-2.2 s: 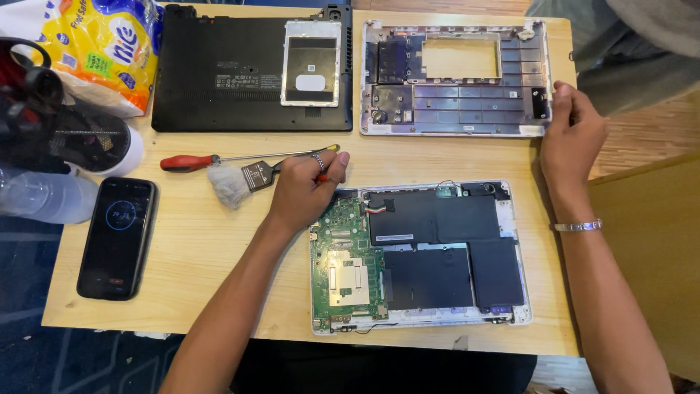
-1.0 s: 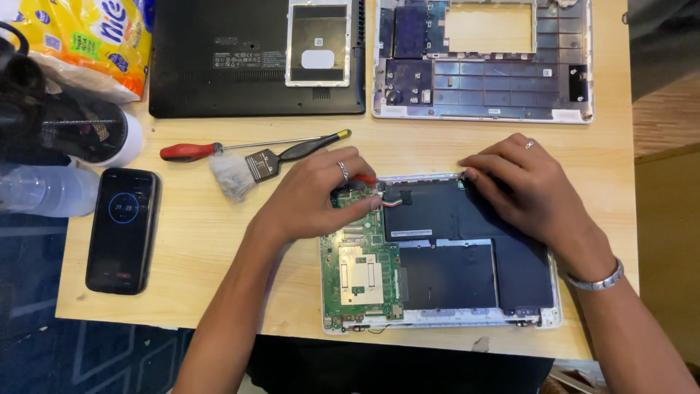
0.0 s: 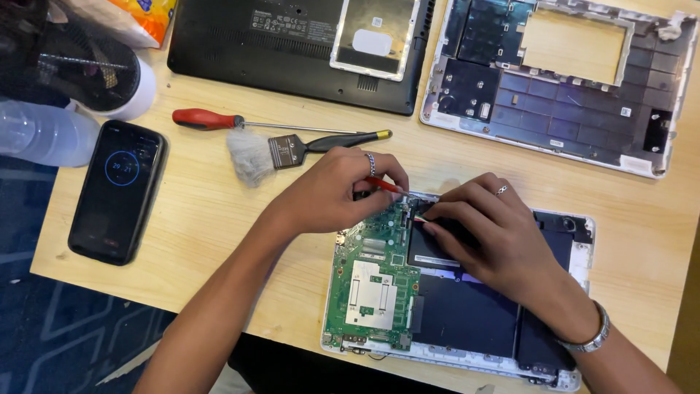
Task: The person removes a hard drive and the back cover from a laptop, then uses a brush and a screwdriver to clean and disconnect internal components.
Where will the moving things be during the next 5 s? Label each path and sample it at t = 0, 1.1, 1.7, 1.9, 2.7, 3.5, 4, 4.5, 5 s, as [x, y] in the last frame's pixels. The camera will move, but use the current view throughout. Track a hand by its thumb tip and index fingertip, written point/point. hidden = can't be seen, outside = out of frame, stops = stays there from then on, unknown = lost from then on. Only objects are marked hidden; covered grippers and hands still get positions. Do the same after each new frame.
small red precision screwdriver: [380, 183] [378, 187] [432, 213] [455, 224] [463, 239] hidden hidden hidden hidden
left hand: [393, 194]/[403, 193] [392, 200]/[401, 198] [408, 194]/[420, 193] [467, 244]/[483, 241] [465, 249]/[480, 237] [476, 275]/[482, 276] [484, 285]/[490, 279] [510, 289]/[491, 267] [504, 286]/[525, 278]
right hand: [425, 228]/[430, 215] [448, 208]/[442, 203] [483, 183]/[487, 182] [481, 177]/[485, 179] [479, 177]/[486, 177] [478, 282]/[467, 263] [475, 265]/[468, 272] [470, 276]/[474, 280] [475, 268]/[474, 277]

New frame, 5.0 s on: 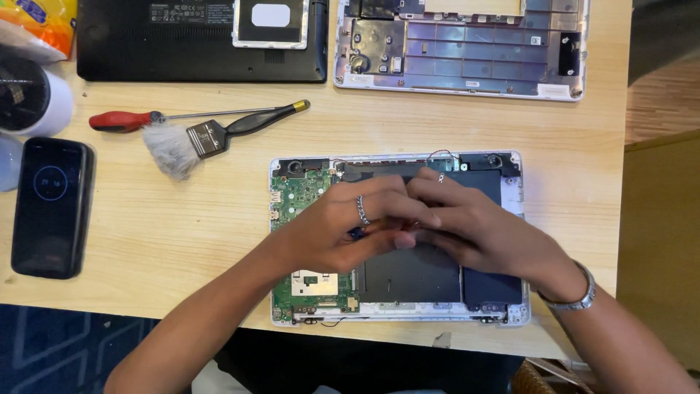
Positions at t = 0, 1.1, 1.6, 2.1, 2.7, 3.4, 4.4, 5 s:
small red precision screwdriver: hidden [394, 211] [304, 131] [301, 126] [303, 124] [148, 117] hidden [309, 130]
black-handled brush with white bristles: [222, 134] [222, 134] [222, 134] [222, 134] [222, 134] [222, 134] [454, 190] [557, 189]
left hand: [417, 235]/[432, 224] [365, 193]/[387, 209] [282, 104]/[299, 116] [283, 96]/[294, 111] [291, 91]/[297, 107] [107, 69]/[127, 92] [438, 196]/[430, 188] [341, 124]/[336, 162]
right hand: [410, 228]/[408, 236] [448, 175]/[430, 166] [441, 169]/[424, 163] [465, 162]/[444, 160] [529, 131]/[499, 143] [503, 120]/[481, 118] [454, 230]/[458, 144] [590, 171]/[581, 171]

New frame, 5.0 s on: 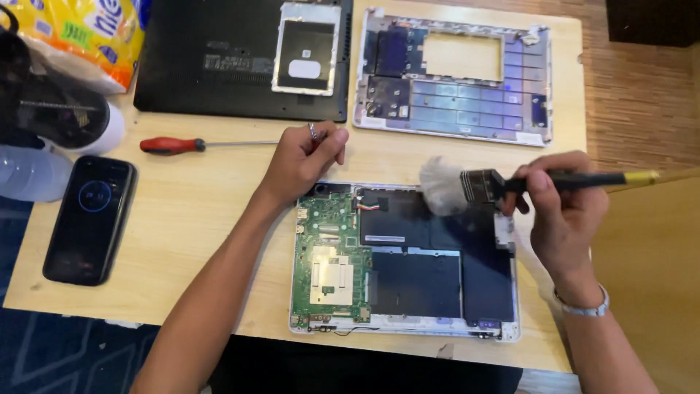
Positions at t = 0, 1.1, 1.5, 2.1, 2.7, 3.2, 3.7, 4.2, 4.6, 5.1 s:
small red precision screwdriver: [318, 138] [340, 145] [341, 143] [344, 149] [351, 147] [349, 147] [350, 159] stops
black-handled brush with white bristles: [512, 184] [486, 310] [465, 371] [522, 315] [538, 332] [476, 321] [380, 355] [377, 384] [512, 376] [424, 388]
thin black wire: [343, 333] [343, 333] [343, 333] [343, 333] [343, 333] [343, 333] [343, 333] [343, 333] [343, 333] [352, 347]
left hand: [345, 134]/[338, 166] [368, 140]/[351, 175] [368, 139]/[355, 170] [374, 143]/[359, 171] [380, 139]/[365, 169] [378, 141]/[365, 170] [375, 153]/[358, 177] [374, 158]/[366, 171] [377, 155]/[368, 165] [376, 159]/[361, 179]
right hand: [535, 172]/[531, 174] [479, 322]/[487, 323] [460, 377]/[455, 382] [526, 303]/[533, 299] [530, 340]/[534, 342] [466, 331]/[469, 339] [364, 388]/[374, 385] outside [548, 371]/outside [374, 365]/[369, 343]

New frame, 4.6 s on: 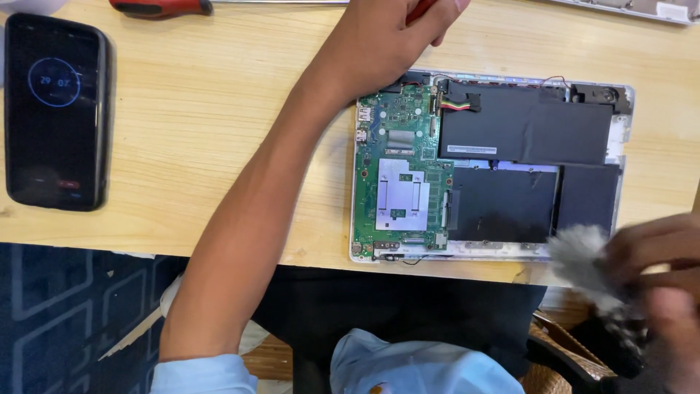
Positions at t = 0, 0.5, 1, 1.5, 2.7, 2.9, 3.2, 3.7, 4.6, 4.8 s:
small red precision screwdriver: [419, 10] [420, 10] [420, 9] [421, 9] [417, 16] [423, 16] [429, 17] [424, 24] [468, 232] [466, 237]
black-handled brush with white bristles: [629, 295] [480, 303] [490, 307] [480, 299] [486, 306] [483, 313] [507, 304] [517, 302] [531, 283] [538, 284]
thin black wire: [412, 262] [411, 264] [421, 265] [412, 261] [424, 271] [424, 276] [448, 272] [449, 272] [462, 265] [462, 264]
left hand: [458, 4]/[435, 27] [452, 14]/[420, 50] [455, 13]/[431, 42] [461, 2]/[431, 33] [457, 10]/[430, 39] [464, 10]/[438, 38] [466, 12]/[437, 38] [463, 21]/[441, 39] [481, 266]/[458, 248] [490, 256]/[463, 249]
right hand: [669, 289]/[623, 318] [425, 282]/[420, 259] [427, 276]/[433, 267] [411, 276]/[422, 266] [428, 282]/[438, 282] [424, 290]/[435, 287] [458, 281]/[465, 279] [457, 284]/[467, 275] [467, 267]/[471, 276] [472, 266]/[492, 289]

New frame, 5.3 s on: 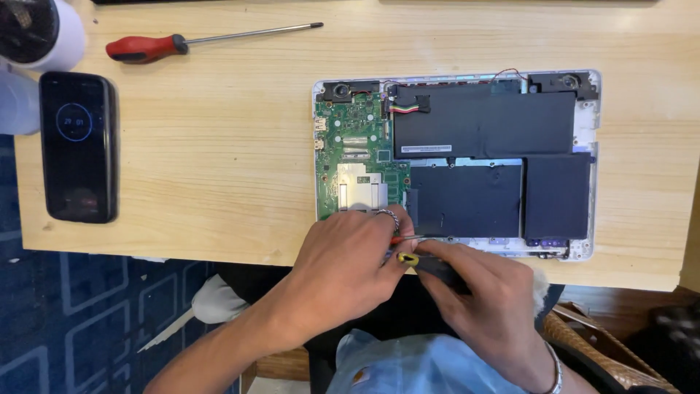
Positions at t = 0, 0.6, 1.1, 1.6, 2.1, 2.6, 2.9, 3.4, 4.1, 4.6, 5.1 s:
small red precision screwdriver: [397, 240] [390, 242] [378, 237] [390, 244] [390, 242] [385, 239] [387, 233] [392, 221] [393, 251] [379, 247] [388, 262]
black-handled brush with white bristles: [472, 279] [475, 276] [477, 271] [474, 270] [470, 268] [467, 265] [482, 261] [495, 246] [500, 246] [505, 224] [516, 220]
thin black wire: [415, 247] [419, 245] [414, 246] [415, 256] [415, 251] [412, 256] [418, 248] [427, 221] [428, 225] [425, 216] [459, 235]
left hand: [404, 243]/[395, 247] [410, 238]/[406, 248] [405, 227]/[387, 247] [413, 244]/[402, 238] [414, 241]/[398, 236] [411, 235]/[410, 235] [407, 231]/[407, 243] [402, 213]/[407, 203] [410, 225]/[412, 224] [400, 220]/[406, 214] [406, 230]/[407, 226]
right hand: [425, 267]/[422, 244] [420, 258]/[425, 241] [418, 255]/[429, 267] [418, 255]/[433, 269] [414, 251]/[432, 273] [414, 251]/[426, 265] [422, 245]/[420, 249] [441, 236]/[441, 234] [446, 243]/[455, 210] [447, 213]/[467, 216] [450, 227]/[462, 208]

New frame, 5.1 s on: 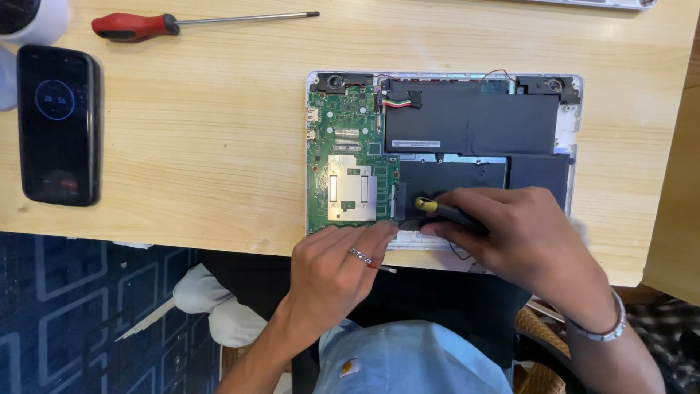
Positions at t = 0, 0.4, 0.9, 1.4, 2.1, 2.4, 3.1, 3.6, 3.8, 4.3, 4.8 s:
small red precision screwdriver: [370, 264] [361, 249] [363, 249] [358, 252] [365, 258] [366, 261] [370, 264] [372, 270] [374, 274] [379, 278] [383, 286]
black-handled brush with white bristles: [494, 225] [561, 273] [538, 263] [538, 269] [522, 279] [523, 295] [516, 298] [498, 280] [498, 268] [485, 237] [481, 206]
thin black wire: [440, 239] [433, 237] [428, 241] [429, 240] [424, 252] [425, 255] [420, 255] [429, 231] [421, 219] [405, 217] hidden
left hand: [389, 233]/[390, 229] [379, 220]/[384, 215] [382, 221]/[386, 217] [377, 223]/[382, 215] [387, 227]/[390, 231] [388, 229]/[391, 232] [389, 235]/[391, 240] [388, 234]/[389, 249] [397, 239]/[393, 248] [388, 242]/[395, 243] [397, 242]/[399, 238]
right hand: [432, 231]/[444, 212] [488, 277]/[502, 251] [491, 257]/[484, 239] [479, 261]/[481, 246] [470, 263]/[473, 250] [474, 275]/[464, 257] [467, 277]/[455, 249] [437, 258]/[453, 259] [449, 250]/[444, 221] [431, 234]/[424, 218] [425, 216]/[416, 211]

